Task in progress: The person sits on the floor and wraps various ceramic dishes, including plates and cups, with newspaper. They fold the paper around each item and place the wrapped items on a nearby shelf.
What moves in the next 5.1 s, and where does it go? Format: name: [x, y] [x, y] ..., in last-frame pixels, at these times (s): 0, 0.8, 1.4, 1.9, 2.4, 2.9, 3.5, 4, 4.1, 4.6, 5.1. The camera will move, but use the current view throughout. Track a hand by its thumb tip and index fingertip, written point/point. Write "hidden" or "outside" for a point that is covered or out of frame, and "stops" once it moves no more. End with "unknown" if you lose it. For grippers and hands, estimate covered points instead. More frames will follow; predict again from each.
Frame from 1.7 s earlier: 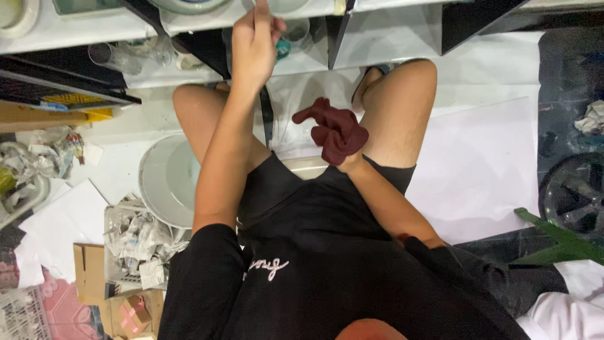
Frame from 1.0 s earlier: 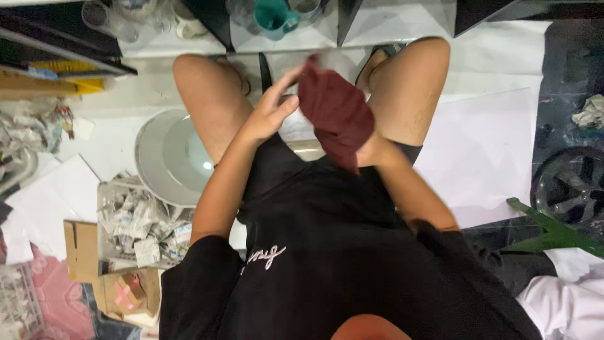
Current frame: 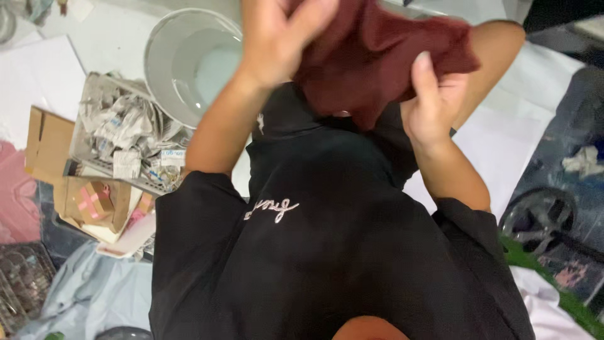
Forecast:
maroon cloth: [377, 61] [183, 189] [194, 174] [223, 166] [221, 158] stops
newspaper sheet with blue lettering: hidden hidden hidden hidden hidden hidden hidden hidden hidden [177, 166] [216, 120]
left hand: [331, 23]/[332, 5] [262, 198]/[254, 185] [213, 165]/[241, 153] [230, 154]/[232, 148] [188, 129]/[179, 133] [132, 169]/[127, 173] [181, 141]/[160, 140] [197, 149]/[183, 151] [195, 149]/[187, 153] [164, 170]/[169, 175] [209, 127]/[189, 123]
right hand: [419, 63]/[426, 37] [254, 108]/[247, 99] [250, 131]/[214, 130] [226, 158]/[208, 152] [238, 159]/[222, 152] [241, 158]/[227, 152] [242, 159]/[229, 154] [240, 157]/[228, 153] [241, 157]/[227, 153] [242, 155]/[228, 150] [248, 151]/[220, 110]

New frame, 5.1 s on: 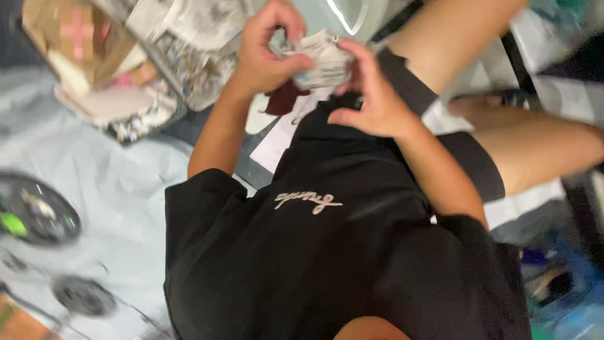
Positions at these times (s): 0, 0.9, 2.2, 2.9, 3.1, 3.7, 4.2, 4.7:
newspaper sheet with blue lettering: [319, 59] [490, 82] [488, 162] [478, 157] [488, 163] [478, 155] [487, 169] [483, 162]
left hand: [307, 62]/[289, 42] [471, 78]/[471, 75] [468, 137]/[499, 137] [457, 132]/[466, 123] [475, 143]/[493, 124] [488, 106]/[488, 89] [492, 146]/[530, 135] [500, 123]/[502, 118]
right hand: [335, 112]/[343, 54] [486, 111]/[496, 104] [507, 174]/[511, 169] [497, 197]/[495, 197] [496, 196]/[494, 197] [491, 193]/[482, 196] [484, 194]/[481, 191] [493, 199]/[491, 194]

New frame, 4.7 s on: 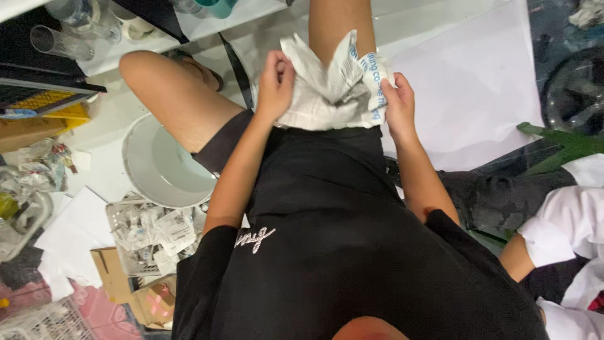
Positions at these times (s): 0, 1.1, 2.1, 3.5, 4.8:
newspaper sheet with blue lettering: [334, 87] [339, 81] [321, 87] [326, 66] [340, 84]
left hand: [294, 68]/[291, 63] [320, 86]/[312, 59] [302, 48]/[279, 27] [331, 79]/[321, 72] [338, 127]/[334, 52]
right hand: [385, 80]/[381, 79] [380, 72]/[383, 64] [363, 93]/[370, 72] [371, 57]/[370, 41] [386, 86]/[385, 75]

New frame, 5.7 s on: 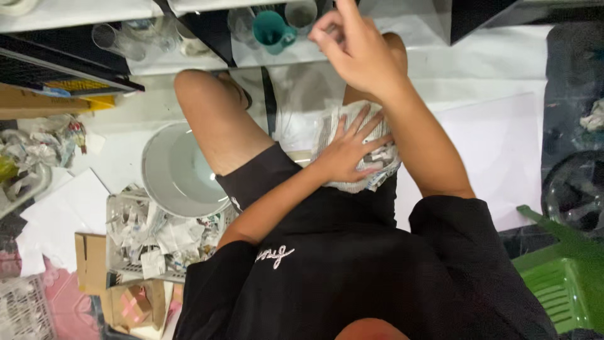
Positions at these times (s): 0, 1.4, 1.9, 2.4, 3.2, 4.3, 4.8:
newspaper sheet with blue lettering: [357, 148] [373, 163] [378, 133] [360, 142] [373, 165] [388, 161] [388, 166]
small white ceramic dish: hidden [404, 170] [373, 165] [387, 147] [387, 160] hidden hidden
left hand: [359, 176]/[392, 137] [397, 178]/[407, 141] [401, 181]/[411, 153] [390, 190]/[401, 170] [364, 139]/[364, 134] [368, 189]/[375, 177] [400, 154]/[416, 129]
right hand: [321, 34]/outside [415, 189]/[418, 188] [394, 175]/[397, 173] [402, 156]/[399, 153] [405, 167]/[406, 159] [395, 186]/[394, 166] [381, 195]/[391, 168]

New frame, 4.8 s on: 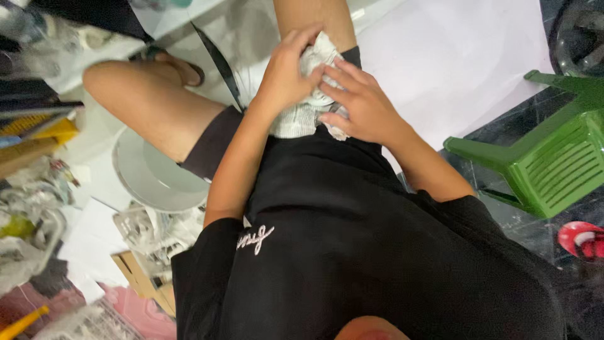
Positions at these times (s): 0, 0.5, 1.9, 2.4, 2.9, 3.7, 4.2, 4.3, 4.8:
newspaper sheet with blue lettering: [313, 85] [318, 88] [307, 81] [307, 86] [310, 74] [320, 66] [321, 63] [317, 65] [297, 67]
left hand: [320, 65]/[321, 25] [314, 64]/[325, 56] [311, 69]/[302, 41] [303, 106]/[300, 111] [315, 107]/[317, 87] [327, 102]/[326, 80] [318, 81]/[311, 74] [315, 82]/[313, 73] [288, 89]/[297, 76]
right hand: [322, 121]/[321, 86] [352, 116]/[340, 93] [325, 100]/[314, 72] [335, 93]/[317, 76] [330, 92]/[324, 82] [332, 88]/[326, 74] [324, 85]/[320, 80] [323, 86]/[317, 82] [316, 80]/[307, 79]

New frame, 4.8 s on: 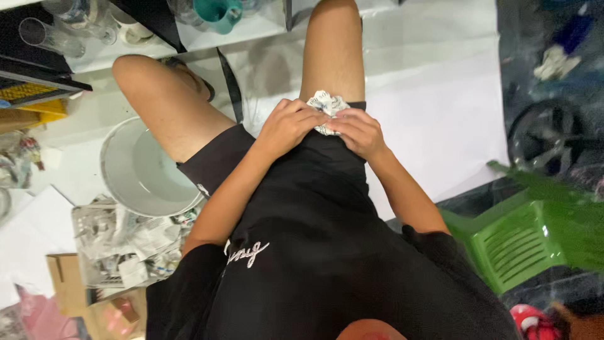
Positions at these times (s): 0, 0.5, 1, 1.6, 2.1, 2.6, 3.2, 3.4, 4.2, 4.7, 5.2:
newspaper sheet with blue lettering: [327, 110] [340, 56] hidden hidden hidden hidden hidden hidden hidden hidden hidden
crumpled newspaper with green print: hidden hidden hidden hidden hidden hidden [182, 218] [187, 213] [135, 264] [178, 188] [241, 124]
left hand: [316, 126]/[327, 117] [308, 118]/[305, 87] [315, 126]/[310, 96] [298, 109]/[291, 84] [227, 164]/[238, 155] [179, 231]/[180, 226] [185, 225]/[173, 217] [187, 220]/[180, 212] [144, 273]/[146, 268] [174, 213]/[178, 208] [243, 140]/[211, 114]
right hand: [338, 126]/[332, 123] [357, 74]/[352, 70] outside outside [225, 120]/[210, 118] [169, 263]/[144, 260] [189, 288]/[164, 286] [186, 288]/[165, 285] [172, 261]/[171, 259] [170, 200]/[150, 159] [245, 120]/[259, 112]

